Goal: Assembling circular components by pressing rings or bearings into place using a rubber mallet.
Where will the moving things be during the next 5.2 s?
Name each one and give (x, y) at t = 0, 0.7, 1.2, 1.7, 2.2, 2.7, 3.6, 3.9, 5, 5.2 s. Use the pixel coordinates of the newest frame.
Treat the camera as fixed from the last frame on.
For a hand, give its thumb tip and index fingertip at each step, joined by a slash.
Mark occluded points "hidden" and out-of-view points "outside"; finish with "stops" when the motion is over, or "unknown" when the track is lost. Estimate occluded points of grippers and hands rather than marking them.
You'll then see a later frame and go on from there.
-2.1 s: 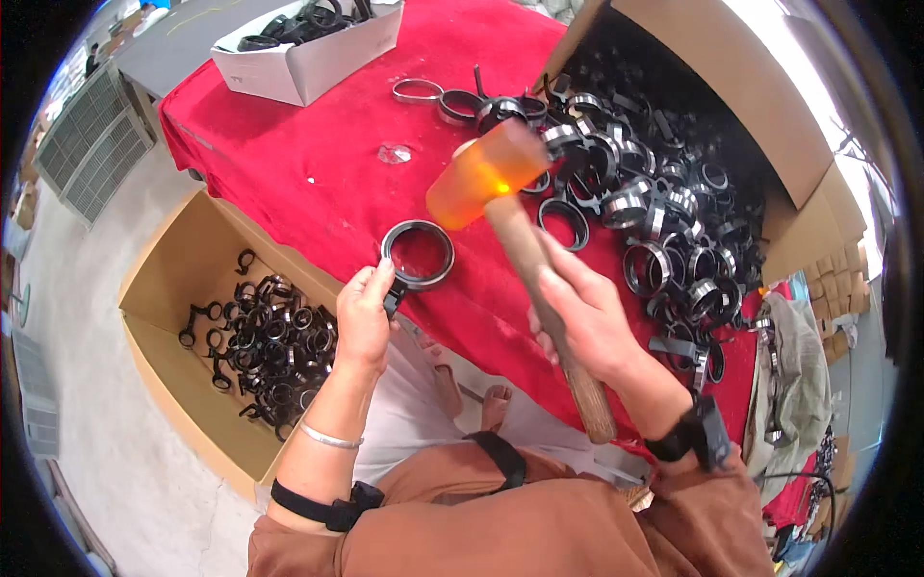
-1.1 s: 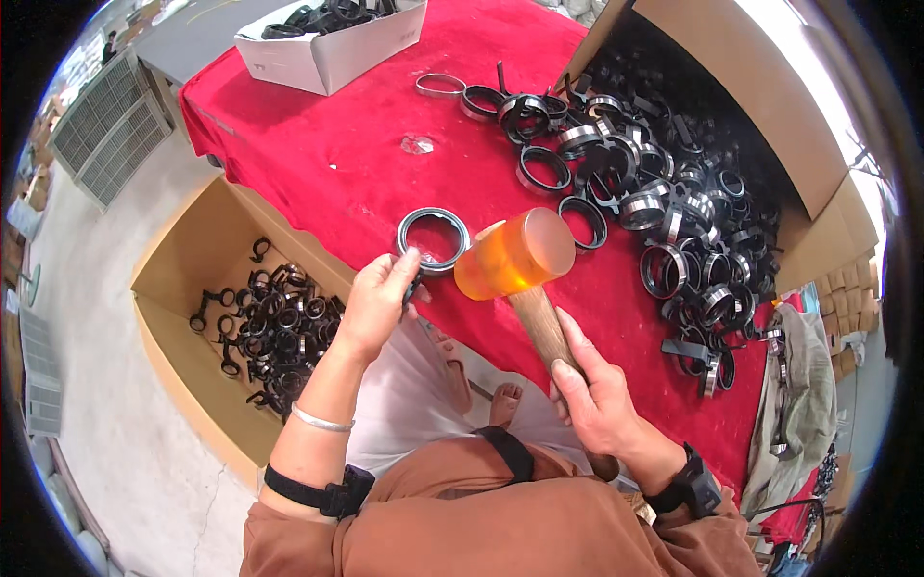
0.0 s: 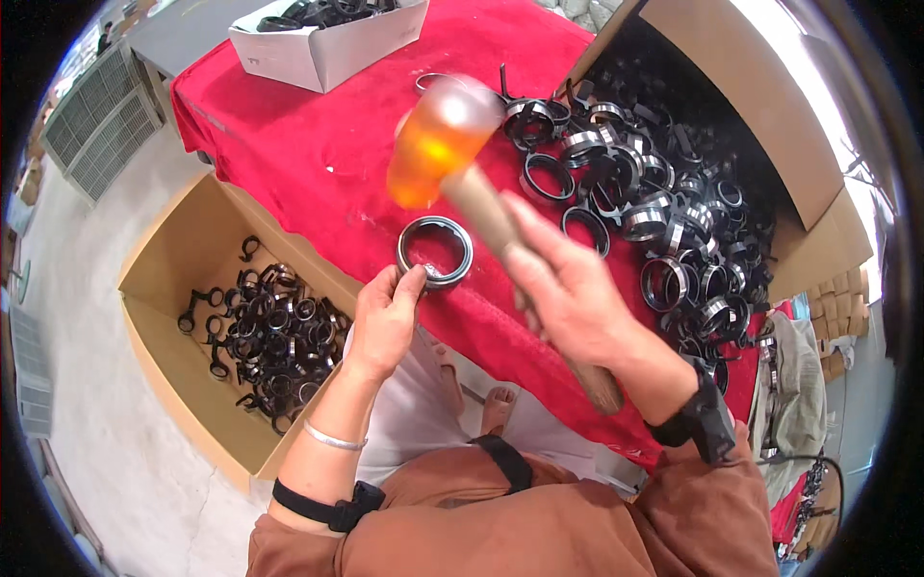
orange rubber mallet with wooden handle: (476, 202) (527, 210) (499, 214) (689, 309) (696, 324) (694, 316) (626, 264) (604, 243) (463, 256) (513, 189)
black ring clamp with metal band: (547, 176) (547, 176) (547, 176) (547, 176) (540, 200) (534, 218) (574, 325) (533, 300) (458, 249) (457, 252)
left hand: (420, 270)/(425, 289) (434, 267)/(426, 288) (415, 280)/(416, 301) (267, 274)/(256, 262) (565, 193)/(580, 193) (541, 203)/(547, 202) (502, 273)/(528, 266) (481, 370)/(482, 354) (428, 286)/(434, 316) (429, 284)/(434, 313)
right hand: (517, 251)/(509, 195) (550, 256)/(544, 210) (535, 272)/(523, 226) (692, 357)/(689, 318) (700, 372)/(694, 334) (695, 370)/(691, 331) (602, 328)/(599, 284) (568, 298)/(578, 266) (519, 325)/(521, 256) (553, 285)/(553, 206)

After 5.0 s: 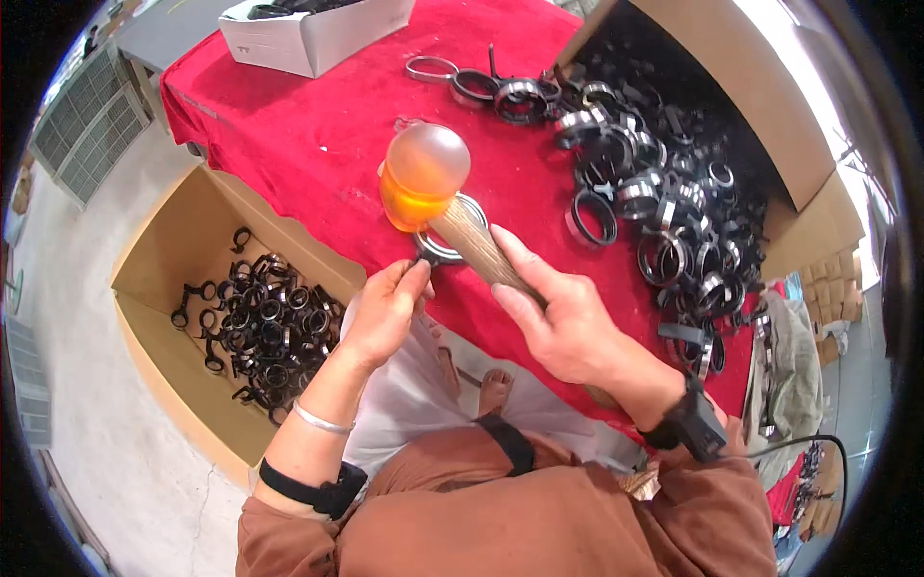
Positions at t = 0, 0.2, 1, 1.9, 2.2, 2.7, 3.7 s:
orange rubber mallet with wooden handle: (459, 231) (508, 163) (549, 145) (565, 143) (545, 208) (589, 201) (641, 327)
black ring clamp with metal band: (452, 229) (451, 232) (444, 238) (442, 237) (443, 237) (433, 237) (252, 273)
left hand: (423, 266)/(430, 296) (424, 264)/(429, 294) (421, 250)/(415, 286) (414, 249)/(411, 283) (418, 251)/(410, 291) (410, 245)/(408, 283) (229, 288)/(233, 295)
right hand: (516, 298)/(517, 230) (550, 255)/(546, 178) (571, 192)/(566, 145) (572, 199)/(559, 157) (570, 228)/(557, 195) (611, 252)/(603, 209) (647, 372)/(647, 325)

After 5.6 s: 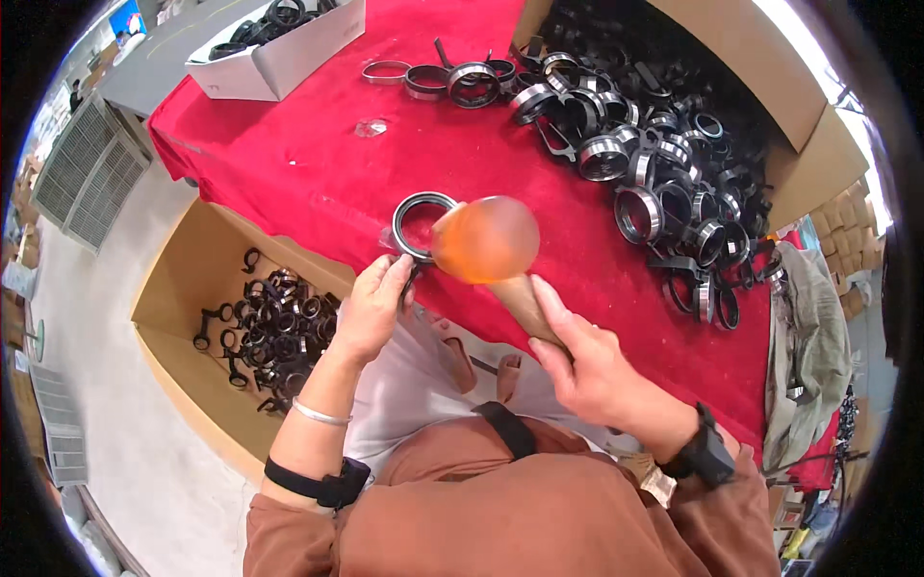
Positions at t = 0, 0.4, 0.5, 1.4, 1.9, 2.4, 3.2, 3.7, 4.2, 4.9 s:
orange rubber mallet with wooden handle: (515, 288) (528, 111) (462, 190) (503, 194) (521, 210) (559, 235) (527, 292) (586, 270) (627, 259) (593, 267)
black ring clamp with metal band: (426, 226) (424, 237) (431, 234) (429, 233) (427, 237) (426, 234) (421, 235) (422, 250) (285, 302) hidden
left hand: (405, 259)/(410, 284) (410, 251)/(418, 287) (418, 245)/(423, 281) (410, 248)/(409, 285) (406, 254)/(410, 287) (405, 247)/(406, 283) (402, 255)/(404, 287) (415, 287)/(413, 279) (260, 325)/(248, 316) (407, 90)/(395, 79)
right hand: (548, 345)/(553, 273) (536, 237)/(540, 145) (506, 231)/(497, 168) (527, 234)/(525, 199) (546, 243)/(539, 212) (573, 299)/(576, 244) (548, 345)/(550, 291) (596, 323)/(601, 270) (639, 308)/(638, 266) (617, 314)/(603, 276)

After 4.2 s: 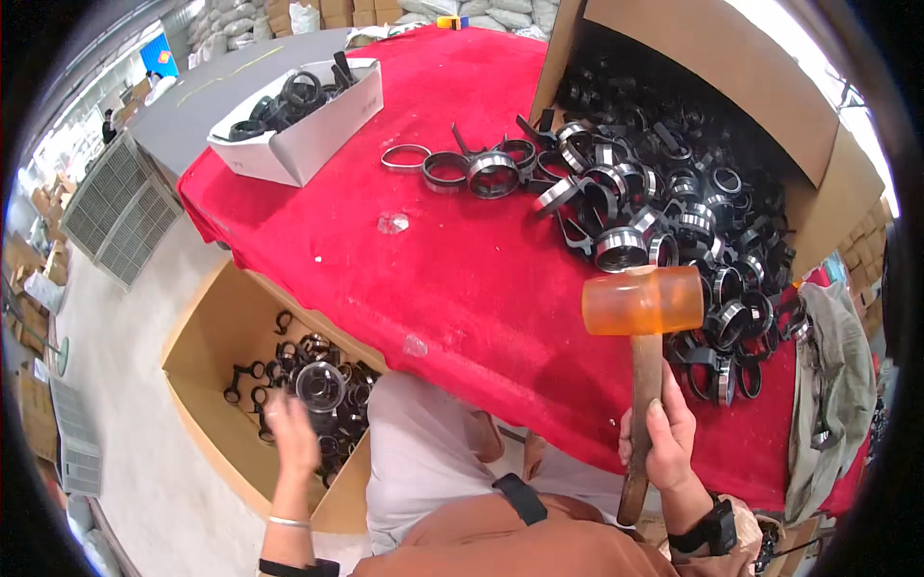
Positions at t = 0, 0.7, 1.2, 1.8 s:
orange rubber mallet with wooden handle: (645, 353) (613, 360) (633, 346) (555, 347)
black ring clamp with metal band: (446, 170) (447, 174) (422, 135) (513, 392)
black ring clamp with wide metal band: (492, 175) (492, 175) (510, 182) (506, 205)
thin silver metal ring: (406, 157) (406, 157) (491, 122) (460, 138)
left hand: (295, 402)/(284, 390) (432, 173)/(420, 160) (398, 113)/(396, 109) (533, 406)/(519, 362)
right hand: (653, 404)/(657, 357) (633, 408)/(623, 367) (625, 406)/(632, 357) (556, 417)/(559, 368)

